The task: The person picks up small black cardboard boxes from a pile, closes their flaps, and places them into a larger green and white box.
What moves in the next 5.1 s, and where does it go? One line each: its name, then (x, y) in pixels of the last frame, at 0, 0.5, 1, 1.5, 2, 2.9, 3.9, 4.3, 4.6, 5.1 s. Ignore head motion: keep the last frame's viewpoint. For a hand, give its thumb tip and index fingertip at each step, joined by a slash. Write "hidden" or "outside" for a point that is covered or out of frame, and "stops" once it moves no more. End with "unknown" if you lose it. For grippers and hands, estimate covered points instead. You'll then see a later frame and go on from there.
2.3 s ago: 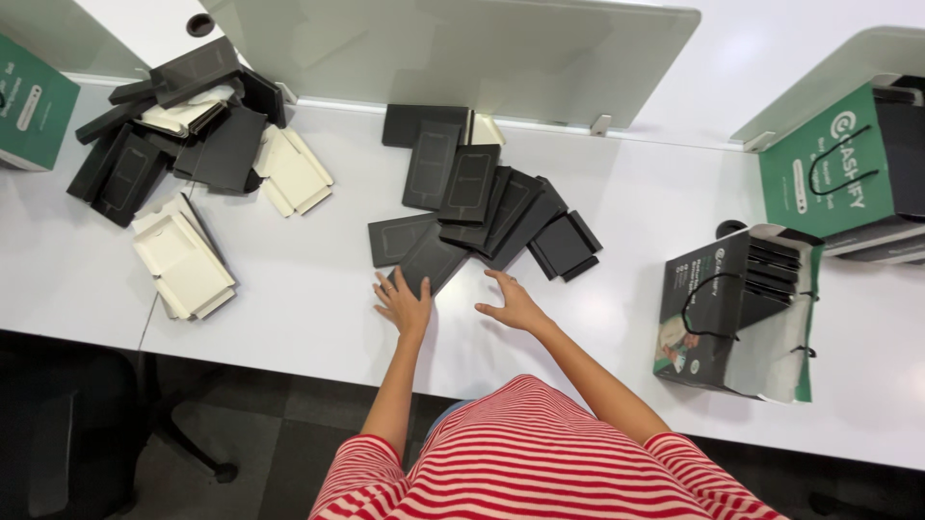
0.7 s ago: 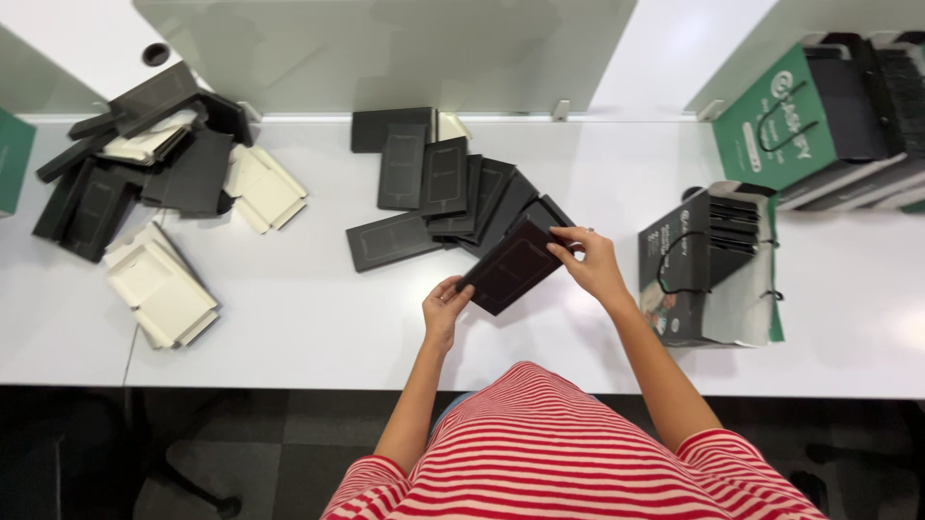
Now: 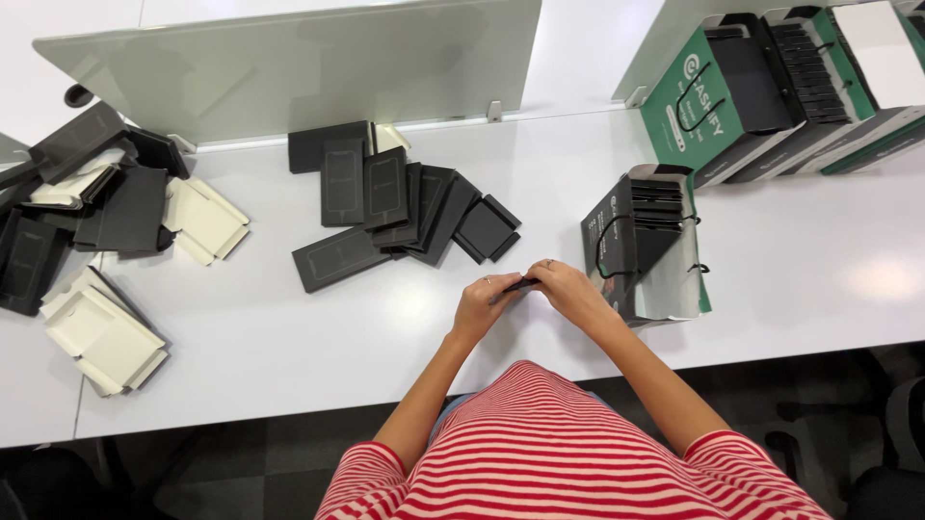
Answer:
flat black cardboard box: (520, 286) (534, 281) (527, 286) (527, 274) (526, 276) (528, 271) (692, 237) (692, 259) (687, 251) (635, 270)
left hand: (518, 293)/(519, 274) (525, 290)/(528, 273) (526, 295)/(532, 276) (528, 283)/(528, 263) (519, 263)/(523, 261) (523, 263)/(523, 256) (567, 244)/(568, 216) (621, 289)/(615, 238) (610, 283)/(608, 236) (617, 283)/(621, 234)
right hand: (533, 284)/(529, 275) (541, 286)/(544, 270) (545, 288)/(545, 274) (545, 276)/(551, 273) (544, 268)/(546, 265) (539, 257)/(536, 254) (757, 247)/(773, 225) (749, 256)/(753, 233) (737, 245)/(735, 225) (652, 267)/(648, 254)

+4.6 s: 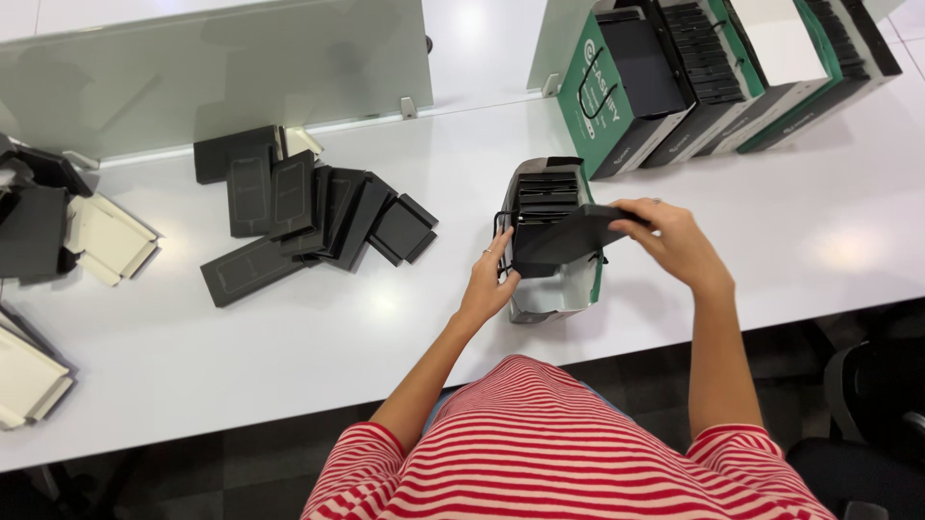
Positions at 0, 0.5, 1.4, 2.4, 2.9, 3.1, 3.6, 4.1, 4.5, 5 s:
flat black cardboard box: (571, 235) (544, 257) hidden hidden hidden hidden hidden hidden hidden hidden
unfolded black cardboard tray: (403, 227) (403, 227) (403, 227) (406, 237) (407, 236) (421, 224) (371, 189) (322, 229) (286, 258) (84, 273)
left hand: (514, 273)/(509, 225) (521, 271)/(520, 222) (463, 256)/(451, 226) (419, 285)/(410, 261) (413, 281)/(412, 281) (409, 276)/(411, 275) (349, 256)/(351, 253) (328, 291)/(335, 292) (297, 313)/(293, 315) (95, 310)/(98, 314)
right hand: (615, 226)/(614, 206) (560, 254)/(556, 240) (494, 233)/(500, 210) (414, 262)/(426, 226) (426, 242)/(436, 241) (436, 240)/(449, 240) (385, 237)/(396, 246) (354, 278)/(357, 274) (332, 306)/(342, 278) (267, 290)/(281, 250)

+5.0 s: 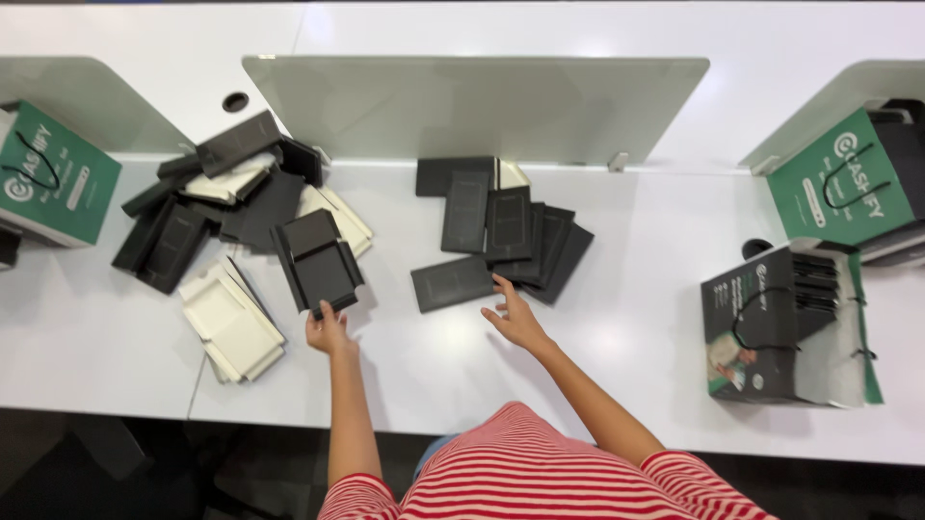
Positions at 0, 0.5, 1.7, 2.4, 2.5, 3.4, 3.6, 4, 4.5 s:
unfolded black cardboard tray: (317, 260) (294, 267) stops
flat black cardboard box: (455, 282) (455, 282) (505, 279) (544, 296) (571, 307) (629, 344) (622, 334) (622, 326) (650, 322)
flat black cardboard box: (522, 246) (522, 249) (612, 281) (652, 290) stops
flat black cardboard box: (509, 224) (508, 226) (584, 272) (578, 301) stops
left hand: (319, 295)/(316, 298) (322, 295)/(279, 316) (491, 292)/(467, 280) (533, 307)/(506, 293) (558, 321)/(524, 300) (650, 373)/(622, 304) (631, 363)/(626, 301) (629, 359)/(627, 295) (668, 362)/(651, 282)
right hand: (482, 310)/(495, 274) (480, 297)/(487, 265) (570, 348)/(598, 324) (585, 359)/(595, 323) (580, 363)/(589, 322) (645, 349)/(641, 325) (641, 347)/(641, 325) (636, 344)/(640, 308) (671, 334)/(666, 293)

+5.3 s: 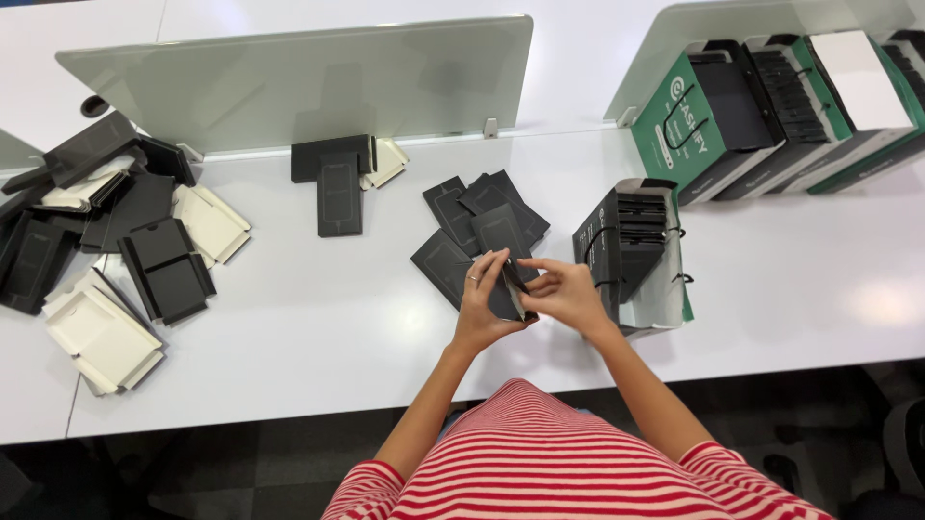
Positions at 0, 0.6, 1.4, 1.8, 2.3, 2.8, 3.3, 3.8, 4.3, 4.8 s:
flat black cardboard box: (509, 289) (493, 288) (471, 312) (458, 312) (458, 309) (466, 308) (663, 265) (695, 277) (629, 278) (620, 269)
left hand: (535, 322)/(504, 253) (529, 314)/(488, 256) (496, 327)/(455, 279) (442, 302)/(443, 282) (440, 300)/(441, 288) (441, 289)/(448, 278) (559, 263)/(559, 240) (618, 265)/(622, 238) (609, 263)/(618, 240) (597, 252)/(592, 231)
right hand: (523, 298)/(520, 263) (512, 296)/(508, 278) (479, 318)/(481, 312) (469, 312)/(470, 304) (471, 313)/(473, 307) (486, 319)/(483, 305) (716, 296)/(735, 289) (747, 283)/(757, 265) (653, 278)/(653, 272) (636, 281)/(638, 253)

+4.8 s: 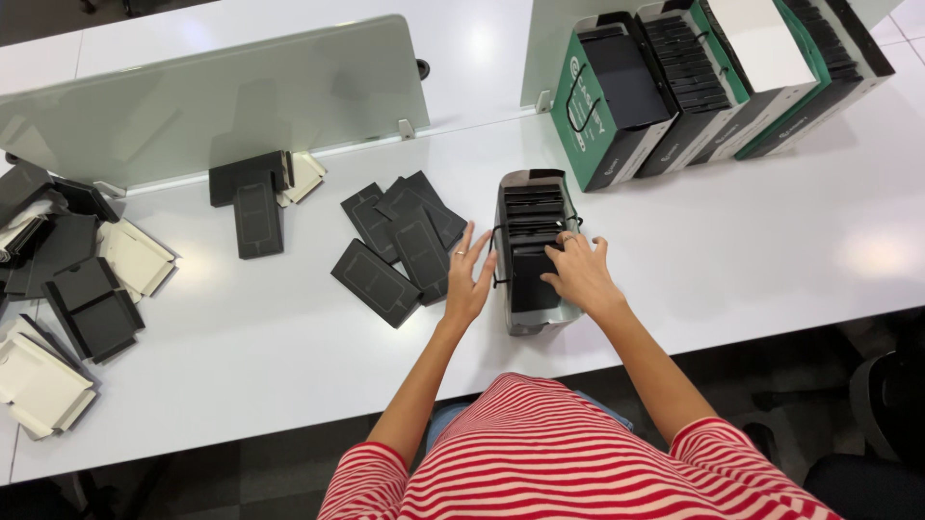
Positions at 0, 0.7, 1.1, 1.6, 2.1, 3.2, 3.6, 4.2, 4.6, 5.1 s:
flat black cardboard box: (423, 256) (423, 256) (423, 256) (423, 257) (406, 257) (407, 282) (405, 285) (409, 301) (414, 308) (424, 292)
left hand: (495, 255)/(492, 233) (409, 275)/(373, 253) (413, 275)/(391, 245) (418, 279)/(409, 269) (383, 247)/(373, 221) (366, 278)/(356, 278) (398, 291)/(385, 298) (422, 296)/(404, 307) (426, 300)/(415, 307) (432, 297)/(432, 281)
right hand: (547, 279)/(548, 250) (415, 295)/(412, 247) (414, 287)/(426, 237) (426, 284)/(453, 232) (434, 268)/(441, 251) (465, 276)/(479, 262) (445, 285)/(480, 243) (412, 325)/(416, 287) (421, 328)/(408, 279) (436, 309)/(426, 264)

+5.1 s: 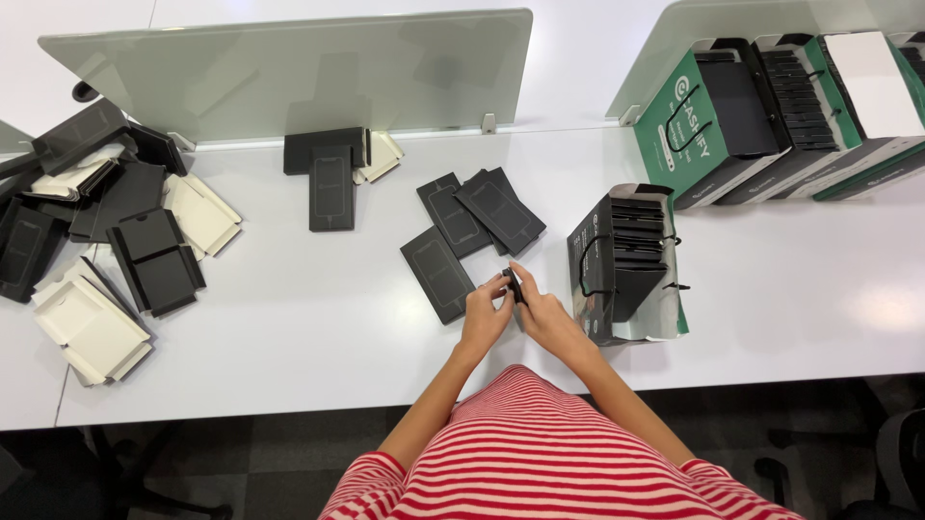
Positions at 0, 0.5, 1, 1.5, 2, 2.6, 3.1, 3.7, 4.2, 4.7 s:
flat black cardboard box: (513, 287) (523, 293) (522, 295) (520, 290) (516, 296) (571, 293) (664, 303) (690, 275) (635, 292) (604, 291)
left hand: (510, 293)/(510, 276) (521, 293)/(517, 277) (519, 289)/(516, 276) (516, 287)/(509, 258) (503, 280)/(505, 268) (520, 234)/(535, 243) (602, 284)/(624, 261) (598, 261)/(608, 255) (592, 265)/(601, 263) (613, 279)/(625, 255)
right hand: (521, 306)/(516, 260) (530, 305)/(525, 262) (530, 302)/(525, 271) (525, 298)/(522, 284) (530, 303)/(522, 288) (613, 315)/(609, 290) (734, 328)/(737, 308) (747, 280)/(754, 252) (663, 287)/(658, 274) (622, 288)/(620, 274)

